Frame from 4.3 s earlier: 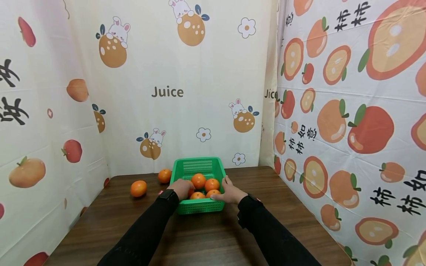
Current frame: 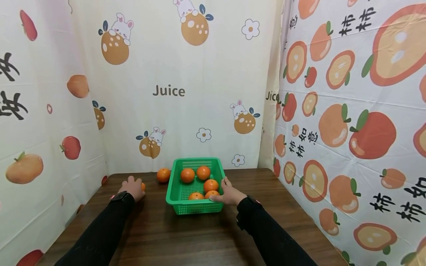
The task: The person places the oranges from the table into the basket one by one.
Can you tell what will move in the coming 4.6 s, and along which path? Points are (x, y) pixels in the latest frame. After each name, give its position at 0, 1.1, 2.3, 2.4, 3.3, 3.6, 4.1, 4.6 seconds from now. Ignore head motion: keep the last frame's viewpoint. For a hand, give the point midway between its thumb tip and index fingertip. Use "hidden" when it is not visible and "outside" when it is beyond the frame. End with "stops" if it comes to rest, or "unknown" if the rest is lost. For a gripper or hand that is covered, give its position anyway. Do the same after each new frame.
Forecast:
orange: (139, 188) (147, 196) (152, 195) (152, 195) (155, 185) (156, 183) (164, 179) (171, 180)
left hand: (140, 190) (151, 201) (156, 201) (156, 200) (158, 191) (160, 187) (167, 184) (175, 184)

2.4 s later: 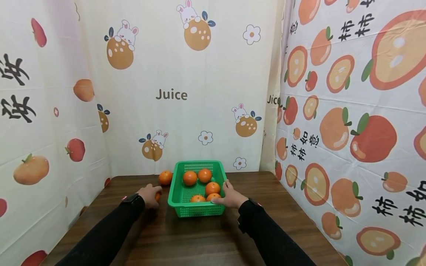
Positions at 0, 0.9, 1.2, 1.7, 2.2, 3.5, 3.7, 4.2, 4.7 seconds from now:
orange: (154, 197) (157, 187) (158, 185) (166, 181) (173, 182) (181, 183) (182, 184) (183, 185) (185, 189)
left hand: (158, 202) (160, 193) (162, 189) (169, 186) (177, 186) (186, 187) (186, 187) (188, 188) (190, 193)

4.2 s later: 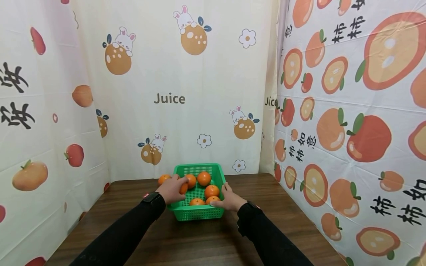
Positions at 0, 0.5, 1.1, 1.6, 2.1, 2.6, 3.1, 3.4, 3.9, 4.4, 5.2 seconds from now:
orange: (182, 188) (184, 192) (185, 194) (186, 196) (187, 197) (186, 196) (184, 196) stops
left hand: (186, 191) (189, 196) (190, 198) (190, 199) (191, 198) (190, 197) (189, 196) (189, 197) (189, 199) (189, 200) (184, 188)

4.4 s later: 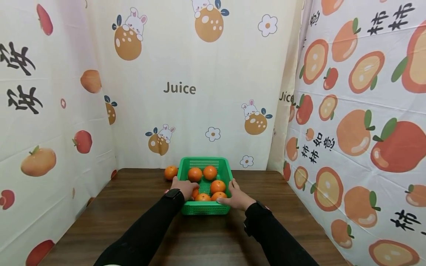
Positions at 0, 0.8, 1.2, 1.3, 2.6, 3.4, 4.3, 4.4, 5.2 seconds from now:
left hand: (196, 195) (192, 183) (173, 172) (172, 173) (175, 174) (173, 178) (173, 186) (172, 189) (165, 199)

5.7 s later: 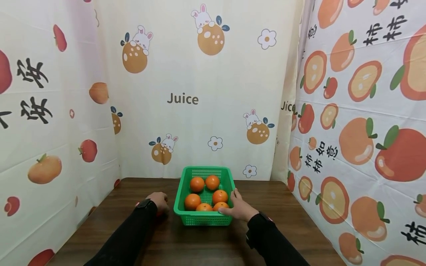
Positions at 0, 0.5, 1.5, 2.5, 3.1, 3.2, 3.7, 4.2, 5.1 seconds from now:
orange: (159, 209) (159, 210) (158, 205) (158, 198) (161, 196) (161, 195) (166, 194) (169, 191) (172, 189)
left hand: (166, 208) (166, 209) (164, 205) (165, 198) (168, 196) (169, 196) (173, 196) (174, 195) (177, 192)

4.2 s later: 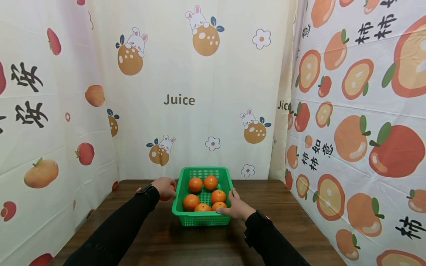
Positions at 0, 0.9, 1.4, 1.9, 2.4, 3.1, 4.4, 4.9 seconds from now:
orange: (167, 192) (170, 190) (173, 187) (176, 184) (182, 182) (189, 183) (196, 187) (198, 189)
left hand: (172, 196) (175, 193) (177, 192) (181, 188) (187, 183) (193, 184) (199, 194) (200, 195)

